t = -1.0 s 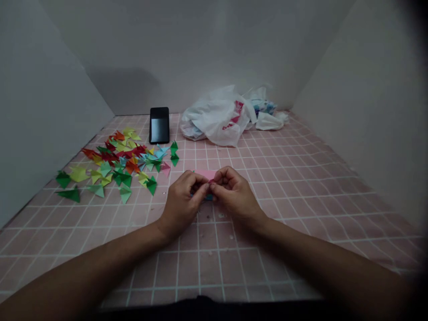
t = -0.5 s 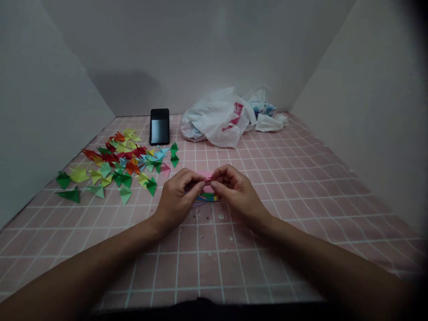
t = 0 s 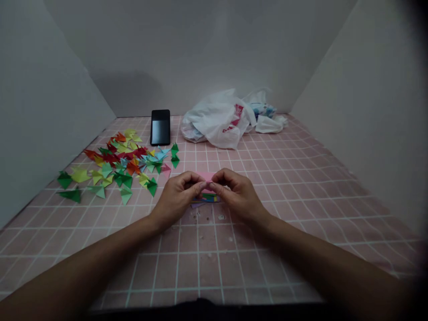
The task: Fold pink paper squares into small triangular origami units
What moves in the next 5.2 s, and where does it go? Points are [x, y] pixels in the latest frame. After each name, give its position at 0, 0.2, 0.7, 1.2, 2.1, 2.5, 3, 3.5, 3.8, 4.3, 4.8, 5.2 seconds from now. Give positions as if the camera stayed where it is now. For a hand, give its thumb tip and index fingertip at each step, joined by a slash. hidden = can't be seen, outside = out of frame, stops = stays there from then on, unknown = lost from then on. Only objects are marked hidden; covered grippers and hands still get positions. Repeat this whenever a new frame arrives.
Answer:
left hand: [208, 184]/[206, 187] [206, 185]/[206, 190] [204, 185]/[205, 190] [203, 184]/[204, 188] [205, 181]/[204, 178] [209, 188]/[202, 200] [209, 189]/[204, 196] [206, 185]/[202, 187] [204, 184]/[204, 181] [203, 184]/[204, 184] [203, 184]/[203, 186] [203, 184]/[203, 188]
right hand: [208, 183]/[212, 188] [208, 185]/[211, 189] [212, 183]/[214, 191] [209, 189]/[213, 197] [206, 188]/[210, 197] [210, 185]/[214, 198] [213, 178]/[217, 189] [213, 181]/[214, 185] [209, 184]/[211, 185] [209, 182]/[211, 183] [211, 183]/[211, 187] [213, 183]/[212, 189]

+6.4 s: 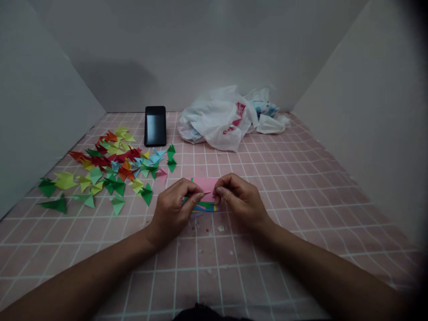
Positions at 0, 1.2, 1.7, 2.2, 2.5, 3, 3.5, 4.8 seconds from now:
left hand: [201, 193]/[201, 197] [204, 196]/[201, 198] [208, 193]/[201, 200] [212, 199]/[205, 207] [212, 200]/[204, 210] [205, 194]/[199, 206] [205, 194]/[203, 206] [208, 196]/[205, 205]
right hand: [216, 189]/[216, 194] [211, 195]/[213, 203] [213, 188]/[216, 201] [212, 190]/[217, 202] [208, 197]/[215, 207] [207, 195]/[213, 206] [209, 198]/[216, 204] [208, 200]/[210, 205]

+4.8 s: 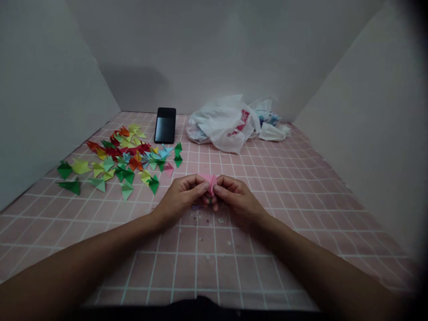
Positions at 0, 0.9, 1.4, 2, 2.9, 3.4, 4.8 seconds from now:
folded pink paper: [211, 185] [210, 188] [210, 189] [211, 188] [211, 194] [208, 196] [211, 195]
left hand: [212, 185]/[209, 194] [214, 189]/[208, 193] [214, 185]/[206, 192] [213, 188]/[208, 187] [214, 189]/[209, 194] [212, 186]/[205, 195] [211, 194]/[205, 204]
right hand: [212, 188]/[213, 194] [211, 188]/[212, 198] [213, 187]/[214, 196] [210, 191]/[215, 193] [212, 195]/[216, 202] [208, 196]/[214, 206] [212, 188]/[216, 201]

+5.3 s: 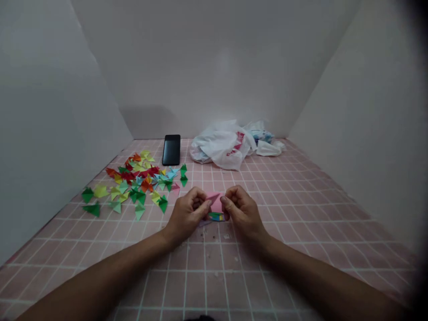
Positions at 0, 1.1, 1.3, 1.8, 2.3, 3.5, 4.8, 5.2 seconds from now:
folded pink paper: [214, 199] [213, 205] [218, 200] [224, 193] [213, 202] [207, 208] [207, 212] [207, 212]
left hand: [214, 203]/[208, 205] [220, 198]/[213, 204] [222, 195]/[217, 202] [229, 196]/[224, 197] [214, 198]/[210, 203] [206, 208]/[206, 212] [205, 207]/[204, 212] [209, 207]/[206, 210]
right hand: [220, 198]/[224, 204] [213, 207]/[217, 213] [219, 202]/[219, 212] [225, 194]/[226, 202] [211, 196]/[215, 202] [207, 205]/[210, 213] [209, 209]/[211, 216] [209, 206]/[212, 212]

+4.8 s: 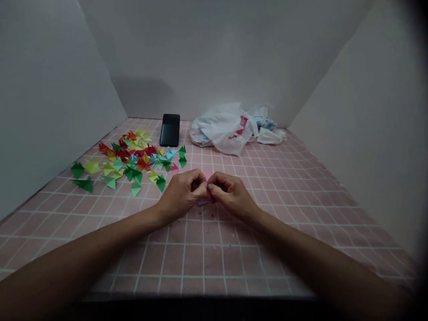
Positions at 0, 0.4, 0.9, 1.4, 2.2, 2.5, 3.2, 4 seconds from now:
left hand: [205, 185]/[204, 190] [210, 184]/[207, 188] [208, 183]/[207, 177] [208, 182]/[205, 181] [208, 180]/[206, 184] [209, 180]/[205, 187] [209, 184]/[205, 187] [208, 187]/[206, 182]

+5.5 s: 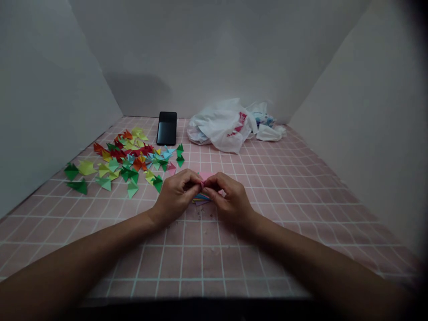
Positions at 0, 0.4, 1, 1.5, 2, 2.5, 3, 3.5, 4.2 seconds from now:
right hand: [203, 188]/[204, 190] [204, 189]/[202, 190] [206, 188]/[204, 193] [207, 185]/[207, 190] [210, 185]/[209, 190] [213, 185]/[211, 190] [210, 182]/[208, 187] [211, 184]/[209, 190] [207, 186]/[205, 190]

